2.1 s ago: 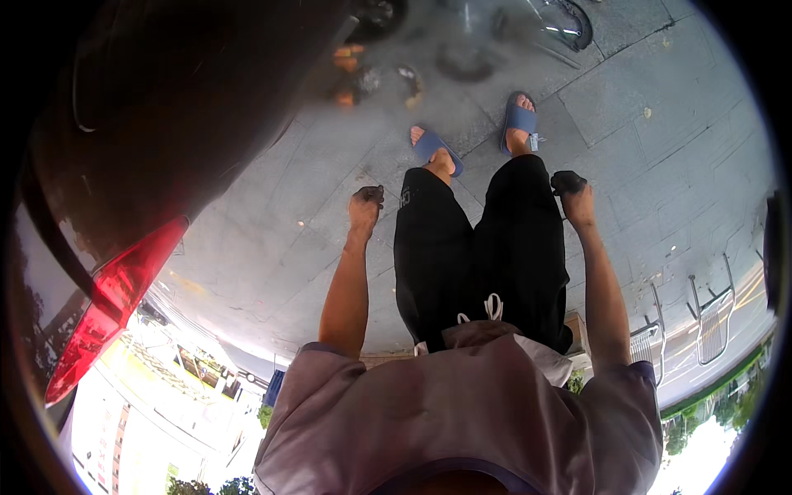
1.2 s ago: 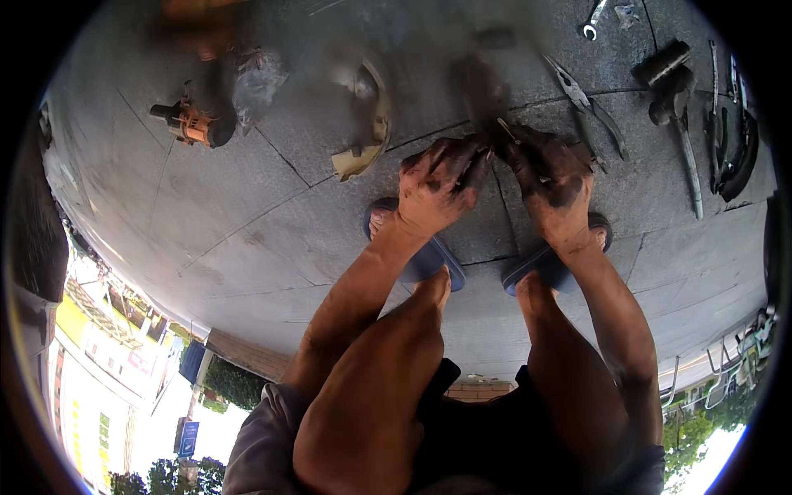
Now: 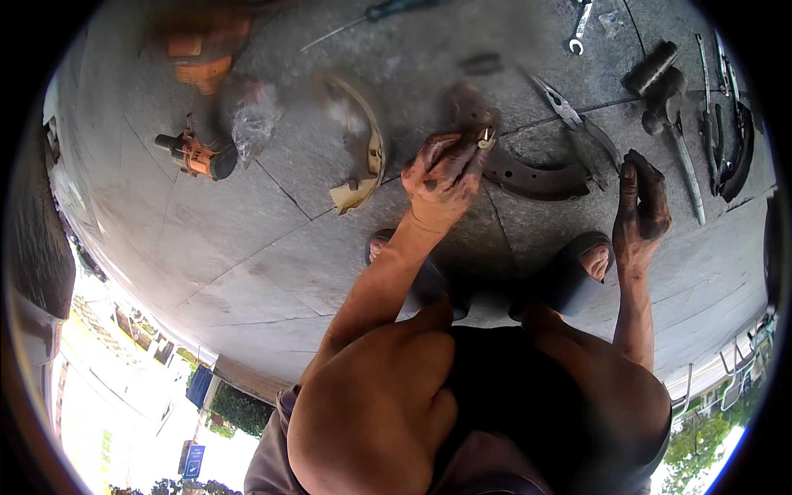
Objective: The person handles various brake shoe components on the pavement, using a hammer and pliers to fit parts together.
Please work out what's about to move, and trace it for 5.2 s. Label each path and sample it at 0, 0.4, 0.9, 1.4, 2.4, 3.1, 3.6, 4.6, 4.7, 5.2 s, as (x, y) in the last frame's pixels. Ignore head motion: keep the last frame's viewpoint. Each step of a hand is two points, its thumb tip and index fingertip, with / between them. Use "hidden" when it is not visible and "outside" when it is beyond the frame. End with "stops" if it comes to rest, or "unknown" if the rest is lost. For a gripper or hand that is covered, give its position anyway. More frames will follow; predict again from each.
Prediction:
ball-peen hammer: (674, 126) (674, 126) (674, 126) (674, 126) (671, 122) (675, 117) (675, 126) (549, 188) (553, 189) (578, 215)
small brass bolt: (486, 136) (473, 145) (482, 138) (478, 138) (486, 146) (487, 148) (490, 148) hidden hidden hidden
left hand: (474, 148)/(492, 142) (469, 156)/(482, 155) (471, 153)/(488, 148) (467, 154)/(480, 144) (470, 159)/(480, 158) (472, 163)/(477, 147) (469, 156)/(485, 152) (486, 168)/(492, 144) stops
right hand: (630, 168)/(632, 154) (669, 170)/(671, 156) (668, 177)/(673, 163) (676, 166)/(693, 155) (672, 162)/(689, 143) (668, 154)/(679, 143) (664, 159)/(676, 151) (566, 216)/(575, 194) (571, 221)/(578, 195) (572, 243)/(575, 229)

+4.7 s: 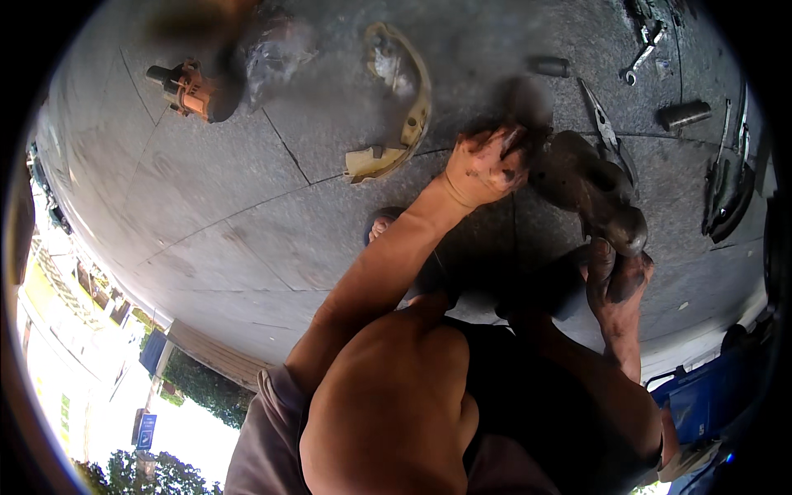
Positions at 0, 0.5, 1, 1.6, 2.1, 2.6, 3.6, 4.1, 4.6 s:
ball-peen hammer: (600, 204) (611, 234) (592, 242) (638, 262) (698, 261) (679, 209) stops
small brass bolt: hidden hidden (551, 144) (541, 150) (507, 52) (496, 71) (634, 79) (643, 97) (644, 105)
small dark metal fitting: hidden hidden hidden hidden (460, 79) (443, 81) hidden hidden hidden
left hand: (516, 163)/(532, 142) (518, 160)/(537, 143) (515, 162)/(542, 133) (509, 158)/(526, 153) (480, 90)/(498, 73) (467, 96)/(450, 92) (612, 83)/(594, 68) (629, 101)/(609, 92) (524, 67)/(497, 49)
right hand: (599, 235)/(605, 212) (595, 255)/(593, 242) (576, 262)/(584, 244) (619, 287)/(620, 265) (662, 254)/(667, 249) (667, 205)/(678, 211) unknown

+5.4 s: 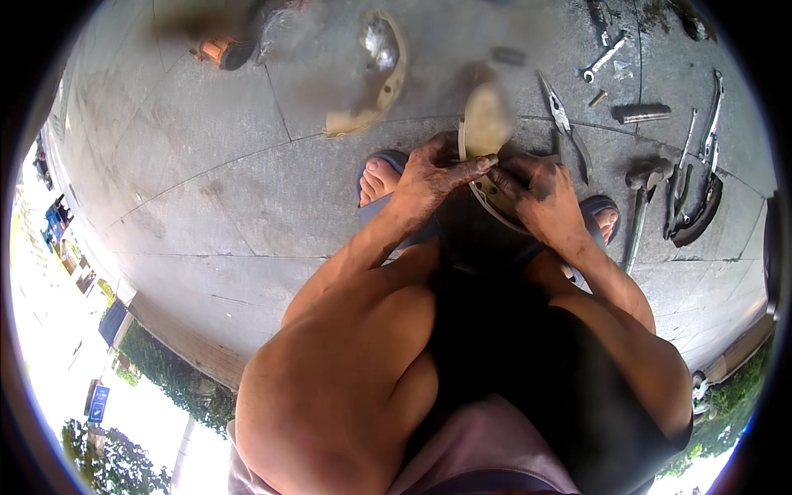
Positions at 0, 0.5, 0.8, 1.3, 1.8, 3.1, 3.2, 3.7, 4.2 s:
worn rusty brake shoe: (520, 153) (520, 153) (520, 153) (517, 149) (515, 145) (518, 173) (518, 177) (512, 190) (522, 171)
new yellow brake shoe: (480, 173) (472, 180) (474, 177) (479, 171) (467, 203) (485, 196) (486, 198) (482, 197) (495, 194)
left hand: (485, 165)/(477, 145) (475, 162)/(469, 146) (479, 153)/(472, 138) (481, 144)/(471, 132) (452, 170)/(460, 139) (459, 138)/(474, 129) (464, 140)/(478, 130) (456, 150)/(471, 127) (465, 147)/(471, 133)
right hand: (497, 183)/(500, 173) (493, 193)/(482, 179) (491, 178)/(490, 168) (497, 169)/(495, 164) (535, 147)/(531, 142) (505, 141)/(498, 135) (506, 150)/(499, 144) (502, 159)/(494, 158) (504, 160)/(508, 157)

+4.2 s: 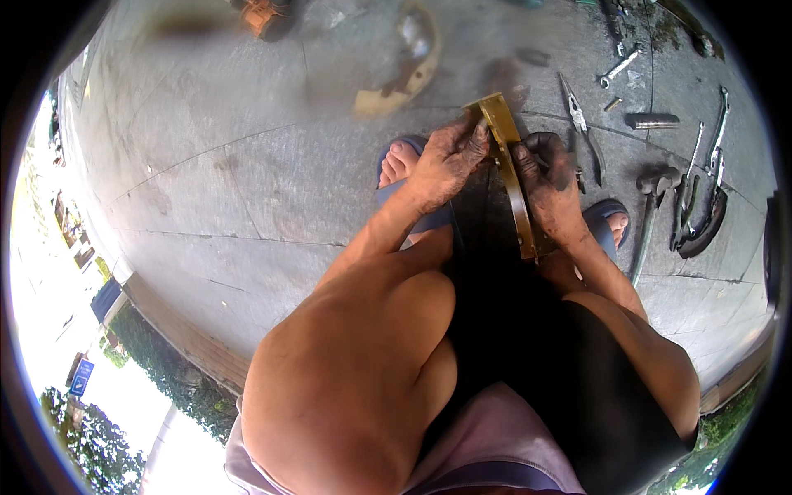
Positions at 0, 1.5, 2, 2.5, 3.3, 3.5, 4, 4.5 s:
worn rusty brake shoe: (538, 161) (603, 94) (654, 77) (642, 81) stops
new yellow brake shoe: (512, 179) (487, 148) (515, 133) (517, 131) (527, 116) (518, 115) (524, 118) (529, 119)
small dark metal fitting: hidden hidden (487, 131) (496, 125) (503, 128) (496, 127) (501, 127) (504, 127)
left hand: (486, 131)/(491, 123) (456, 121)/(461, 122) (477, 104)/(486, 110) (483, 109)/(494, 110) (499, 117)/(508, 112) (492, 118)/(499, 112) (499, 123)/(505, 114) (502, 129)/(506, 120)
right hand: (522, 148)/(525, 148) (614, 97)/(621, 96) (660, 75)/(672, 79) (510, 119)/(500, 106) (528, 128)/(510, 110) (509, 121)/(499, 108) (511, 115)/(506, 102) (516, 119)/(508, 107)

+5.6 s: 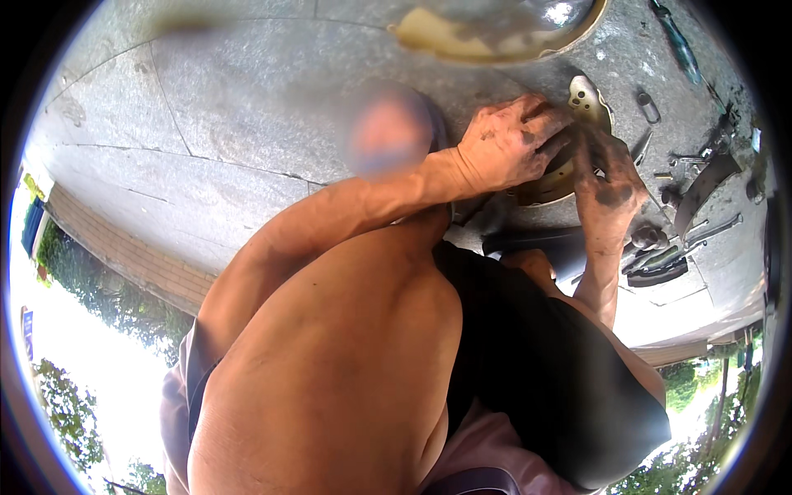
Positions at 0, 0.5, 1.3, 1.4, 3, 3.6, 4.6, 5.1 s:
ball-peen hammer: (641, 241) (641, 241) (641, 241) (641, 241) (641, 241) (626, 249) stops
left hand: (558, 139)/(567, 123) (547, 133)/(569, 122) (552, 131)/(571, 119) (548, 130)/(569, 119) (546, 117)/(554, 113) (536, 125)/(549, 129) (532, 119)/(546, 127) (523, 117)/(548, 116)
right hand: (586, 143)/(585, 130) (588, 151)/(587, 130) (584, 156)/(590, 121) (582, 157)/(588, 120) (618, 192)/(648, 193) (608, 251)/(625, 247) (611, 251)/(630, 236) (609, 252)/(626, 239)

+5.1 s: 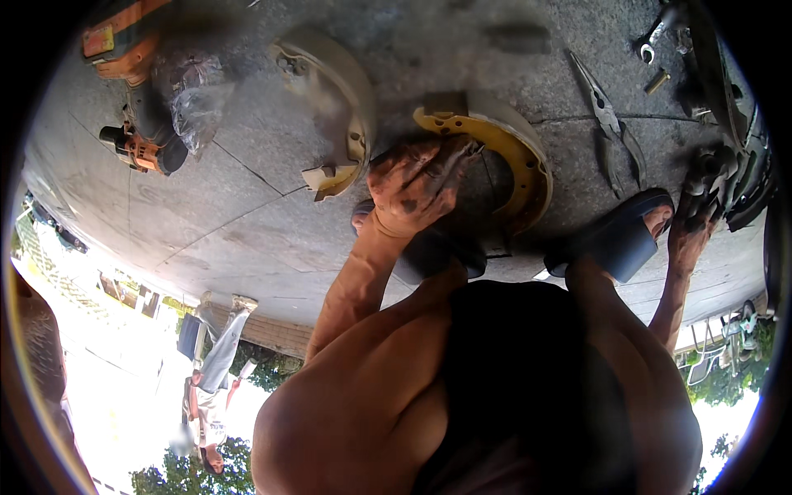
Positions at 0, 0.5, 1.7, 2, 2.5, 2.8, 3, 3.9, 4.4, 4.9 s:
ball-peen hammer: (705, 183) (706, 195) (639, 128) (661, 128) stops
small dark metal fitting: (474, 148) (480, 140) (494, 126) hidden hidden hidden hidden hidden hidden hidden
left hand: (452, 157)/(462, 144) (455, 158)/(471, 146) (492, 131)/(497, 122) (505, 152)/(500, 122) (475, 150)/(479, 125) (470, 187)/(476, 163) (500, 194)/(508, 172) (479, 191)/(484, 171) (468, 190)/(461, 150) (486, 146)/(485, 128)
right hand: (689, 201)/(697, 175) (700, 186)/(701, 188) (585, 240)/(593, 201) (501, 146)/(513, 117) (508, 139)/(505, 117) (505, 150)/(501, 128) (500, 150)/(501, 129) (496, 157)/(483, 141) (493, 159)/(488, 146) (503, 136)/(494, 113)

